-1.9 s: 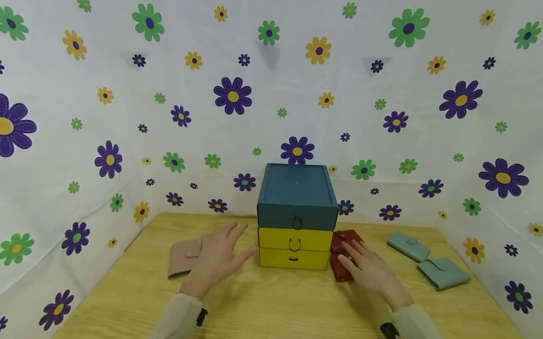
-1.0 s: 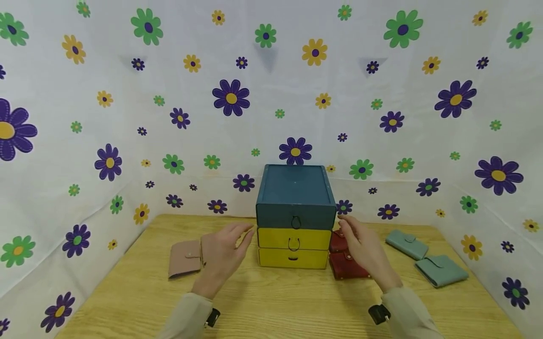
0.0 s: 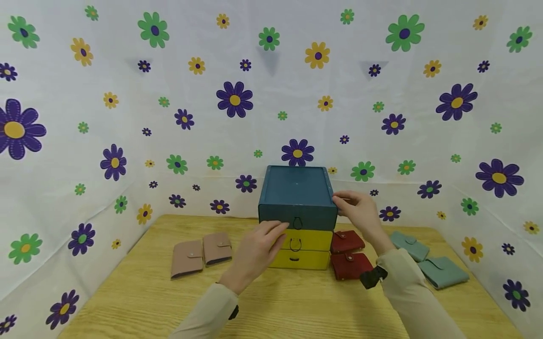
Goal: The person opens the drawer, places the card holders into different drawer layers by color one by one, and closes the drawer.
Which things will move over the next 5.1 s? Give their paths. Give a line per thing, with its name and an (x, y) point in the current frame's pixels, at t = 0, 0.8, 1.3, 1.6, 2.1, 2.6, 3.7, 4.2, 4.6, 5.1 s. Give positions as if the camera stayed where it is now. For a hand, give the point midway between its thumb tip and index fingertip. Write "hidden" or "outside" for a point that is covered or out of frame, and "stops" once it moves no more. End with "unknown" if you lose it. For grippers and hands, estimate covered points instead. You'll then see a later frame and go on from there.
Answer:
teal plastic drawer: (298, 217) (298, 216) (298, 216) (298, 216) (297, 216) (298, 221) (299, 227) (299, 230) (299, 234) (299, 238)
left hand: (278, 229) (289, 228) (289, 229) (289, 230) (289, 233) (290, 237) (289, 244) (289, 249) (289, 252) (288, 257)

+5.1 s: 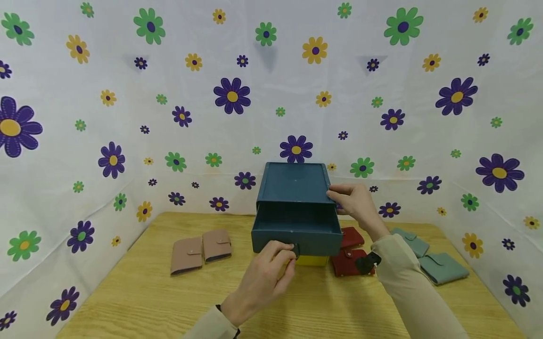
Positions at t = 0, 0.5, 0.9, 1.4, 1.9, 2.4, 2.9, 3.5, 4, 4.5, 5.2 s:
left hand: (286, 254) (286, 258) (288, 261) (290, 265) (248, 248) (221, 233) (208, 236) (190, 244) (195, 253) (193, 254) (184, 250)

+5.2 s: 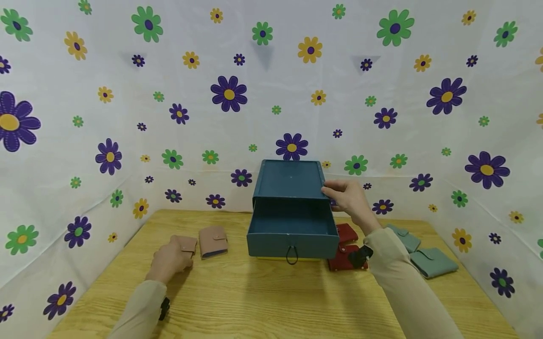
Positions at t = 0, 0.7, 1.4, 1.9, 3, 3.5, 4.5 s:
pink card holder: (182, 249) (182, 247) (186, 234) (198, 221) (219, 210) (232, 208) (269, 224)
left hand: (181, 246) (177, 243) (186, 230) (195, 220) (214, 210) (224, 211) (254, 225)

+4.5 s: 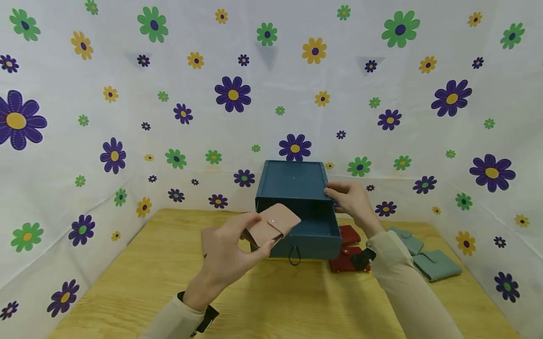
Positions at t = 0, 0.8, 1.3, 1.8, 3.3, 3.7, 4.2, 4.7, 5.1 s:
left hand: (257, 225) (269, 218) (272, 220) (268, 220) (254, 215) (249, 214) (240, 220) (229, 224) (221, 228)

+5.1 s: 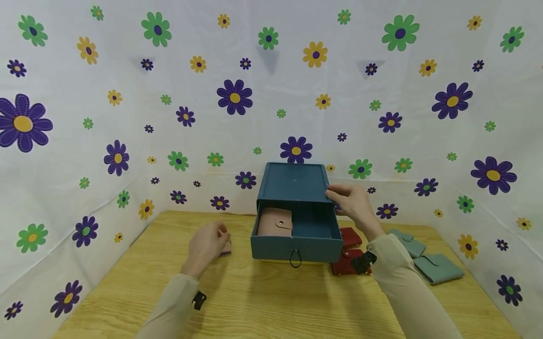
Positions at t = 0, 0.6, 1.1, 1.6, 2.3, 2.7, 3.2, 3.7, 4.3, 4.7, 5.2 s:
pink card holder: (224, 246) (222, 242) (222, 242) (222, 242) (221, 246) (221, 247) (221, 246) (222, 229) (227, 216) (231, 206) (237, 201)
left hand: (223, 230) (218, 237) (221, 243) (223, 246) (222, 249) (219, 248) (219, 244) (220, 226) (228, 218) (232, 209) (239, 204)

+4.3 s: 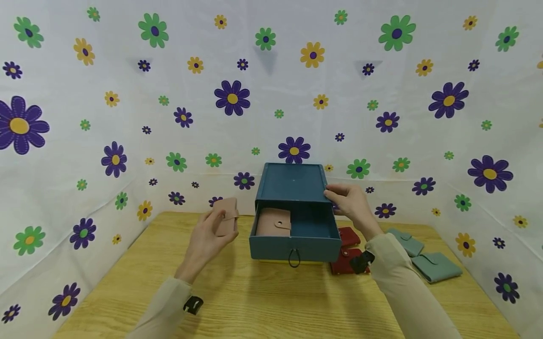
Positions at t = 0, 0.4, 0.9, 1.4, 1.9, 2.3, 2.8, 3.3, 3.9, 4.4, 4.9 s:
pink card holder: (225, 217) (229, 207) (237, 202) (248, 201) (265, 207) (282, 213) (301, 219) (306, 224) (311, 230) (313, 228) (313, 226)
left hand: (226, 218) (230, 210) (237, 205) (249, 207) (265, 214) (280, 220) (300, 226) (308, 227) stops

